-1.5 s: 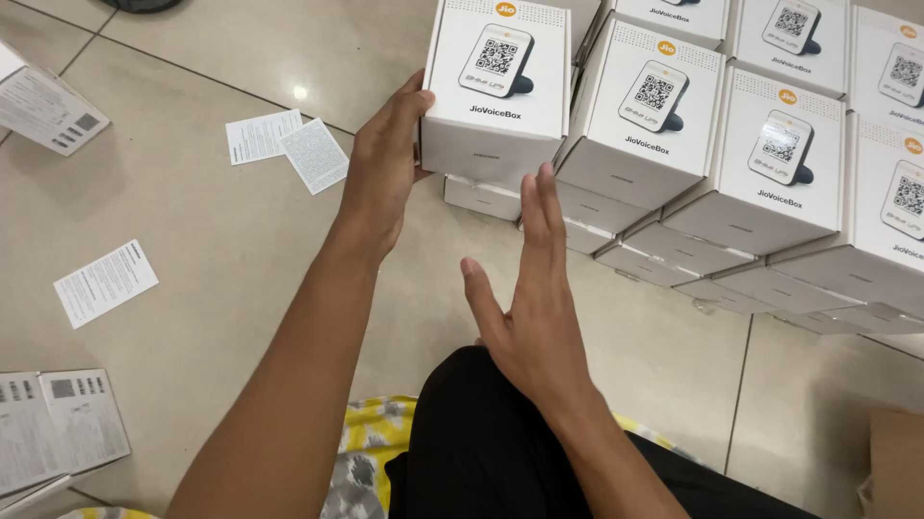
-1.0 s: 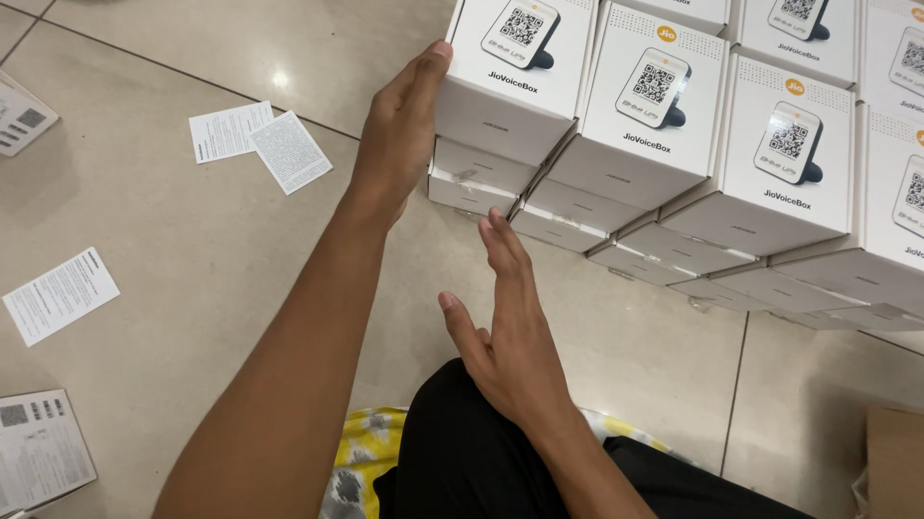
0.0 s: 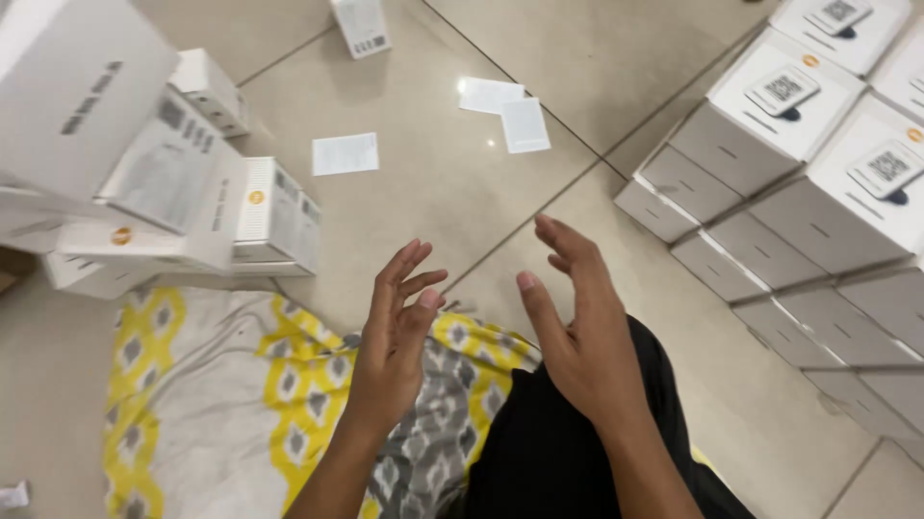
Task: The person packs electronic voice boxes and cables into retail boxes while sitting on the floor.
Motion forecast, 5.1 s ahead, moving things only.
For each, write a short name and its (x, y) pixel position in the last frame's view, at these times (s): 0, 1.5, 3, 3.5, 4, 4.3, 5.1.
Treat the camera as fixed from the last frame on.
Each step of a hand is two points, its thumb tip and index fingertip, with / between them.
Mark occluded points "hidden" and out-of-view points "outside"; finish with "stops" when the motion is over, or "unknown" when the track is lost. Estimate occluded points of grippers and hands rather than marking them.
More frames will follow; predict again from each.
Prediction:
white JioVoiceBox retail box: hidden outside (724, 409) outside (848, 431) (841, 423) (823, 423)
left hand: (432, 297)/(416, 245) outside/(3, 195) (604, 431)/(602, 375) (867, 479)/(783, 408) (828, 401)/(767, 387) (811, 378)/(751, 381) (774, 383)/(731, 354)
right hand: (526, 277)/(543, 220) (424, 361)/(441, 324) outside/(830, 423) outside outside/(906, 457) (829, 504)/(911, 466) outside

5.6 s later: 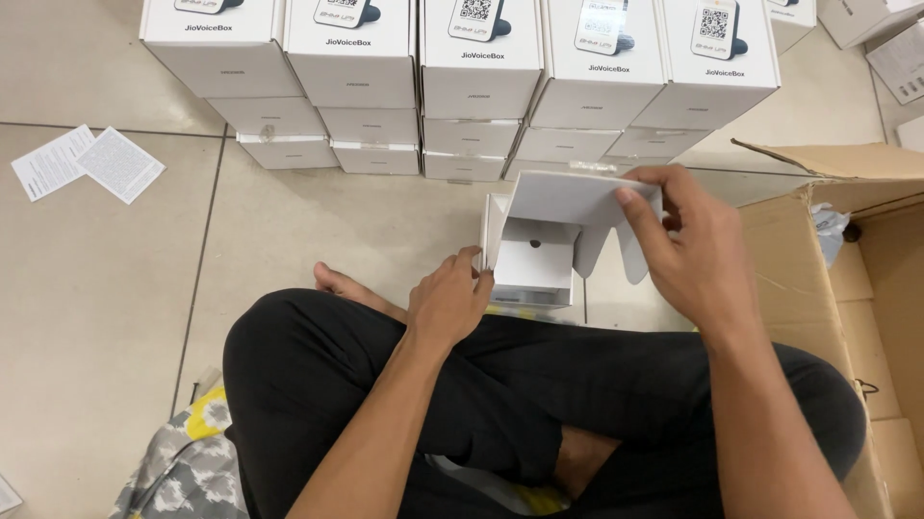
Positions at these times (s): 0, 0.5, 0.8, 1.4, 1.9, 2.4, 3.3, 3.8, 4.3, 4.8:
left hand: (485, 275)/(474, 249) (488, 288)/(474, 260) stops
right hand: (624, 192)/(633, 180) (596, 137)/(622, 133) (533, 282)/(535, 265) (522, 306)/(536, 265) (530, 290)/(535, 270) (527, 301)/(529, 280) (537, 275)/(551, 227) (550, 276)/(532, 233) (556, 249)/(533, 220) (560, 247)/(538, 204)

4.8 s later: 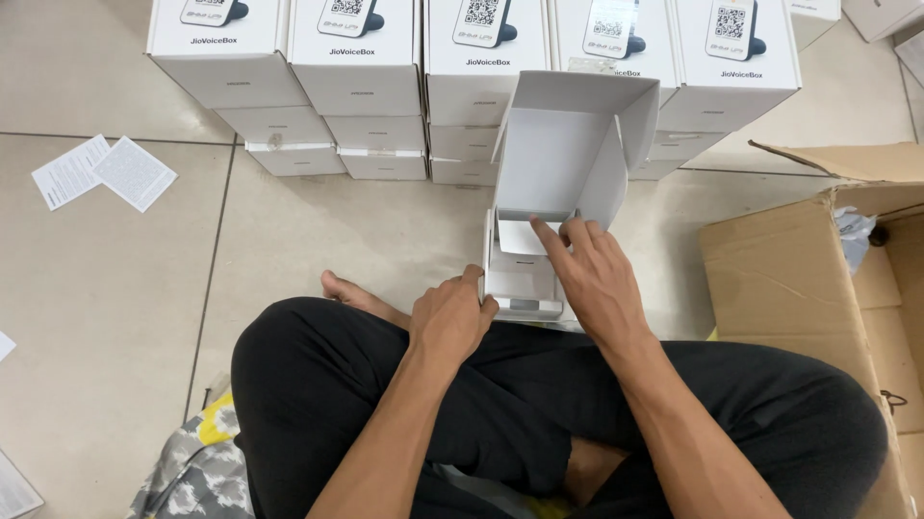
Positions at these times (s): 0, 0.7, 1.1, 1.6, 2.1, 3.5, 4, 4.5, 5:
coiled black cable: hidden hidden hidden (867, 224) (867, 224) (867, 224) (859, 228) (868, 255) outside
power adapter in plastic wrap: hidden hidden hidden hidden hidden (873, 247) (900, 249) (889, 261) outside
left hand: (493, 300)/(475, 276) (493, 298)/(475, 273) (496, 292)/(475, 279) (499, 298)/(476, 305) (660, 338)/(642, 315) outside outside outside outside
right hand: (562, 255)/(539, 213) (563, 251)/(556, 233) (555, 282)/(560, 275) (570, 293)/(572, 279) (687, 336)/(703, 284) (839, 255)/(868, 255) (891, 263)/(920, 241) (865, 283)/(906, 261) outside

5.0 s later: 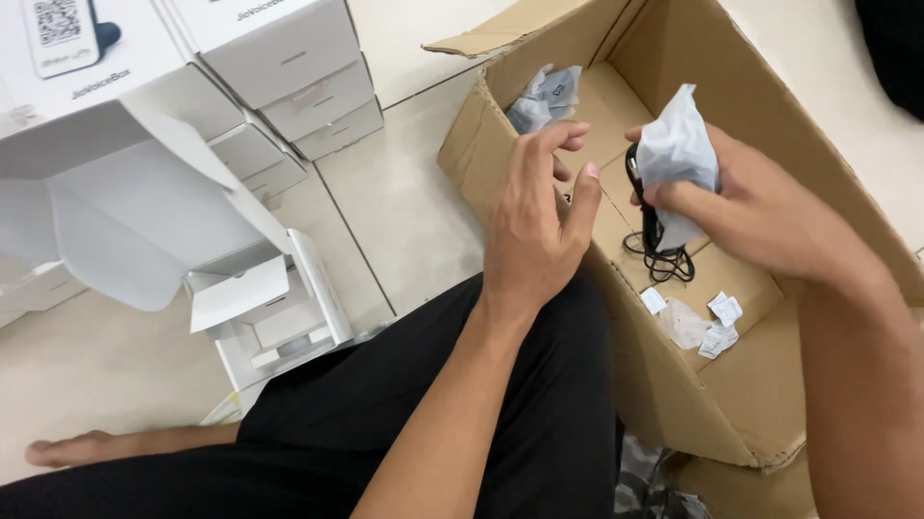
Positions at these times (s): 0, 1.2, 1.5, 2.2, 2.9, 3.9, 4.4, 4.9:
white JioVoiceBox retail box: (270, 310) (270, 310) (270, 310) (270, 310) (211, 302) (246, 263) (255, 288) (266, 282)
coiled black cable: (640, 180) (315, 311) (314, 313) (286, 319) (287, 311) hidden hidden hidden
power adapter in plastic wrap: (679, 159) (307, 336) (265, 353) (190, 340) (188, 327) hidden hidden hidden
left hand: (590, 170)/(575, 126) (287, 343)/(285, 332) (315, 363)/(282, 332) (298, 347)/(300, 325) (262, 360)/(252, 350) (251, 359)/(237, 338) (222, 369)/(220, 364) (235, 361)/(219, 371)
right hand: (660, 192)/(639, 141) (319, 333)/(328, 290) (288, 363)/(311, 321) (240, 335)/(230, 311) (223, 297)/(209, 282) (252, 255)/(225, 224) (261, 323)/(249, 294) (278, 319)/(279, 306)

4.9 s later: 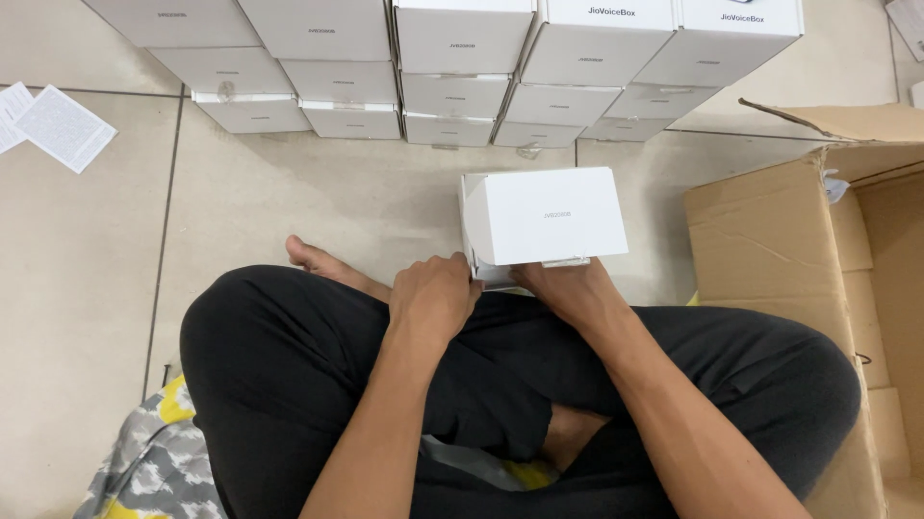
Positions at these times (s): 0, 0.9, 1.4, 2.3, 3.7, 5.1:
left hand: (479, 285)/(455, 285) (478, 251)/(444, 228) (497, 149)/(479, 152) (530, 184)/(480, 134) (551, 268)/(500, 230) outside
right hand: (519, 266)/(528, 256) (522, 241)/(523, 218) (523, 257)/(498, 211) (567, 219)/(590, 245) (669, 303)/(703, 245) outside

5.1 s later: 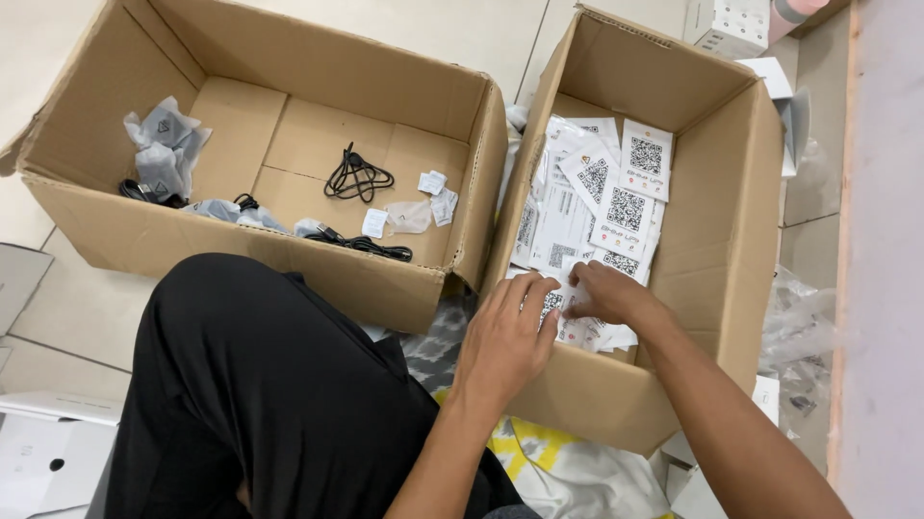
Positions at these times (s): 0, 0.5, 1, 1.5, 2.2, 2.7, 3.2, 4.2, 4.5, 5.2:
white JioVoiceBox retail box: (51, 458) (51, 458) (51, 458) (51, 458) (51, 458) (51, 458) (51, 458) (37, 443) (29, 445) (43, 448)
QR code card: (566, 298) (599, 268) (421, 305) outside outside outside outside outside outside hidden
left hand: (554, 312)/(552, 284) (533, 321)/(520, 277) (391, 319)/(404, 301) outside outside outside outside outside outside outside
right hand: (566, 316)/(577, 285) (650, 276)/(665, 273) (517, 312)/(530, 305) (66, 453)/(65, 428) outside outside outside outside outside outside

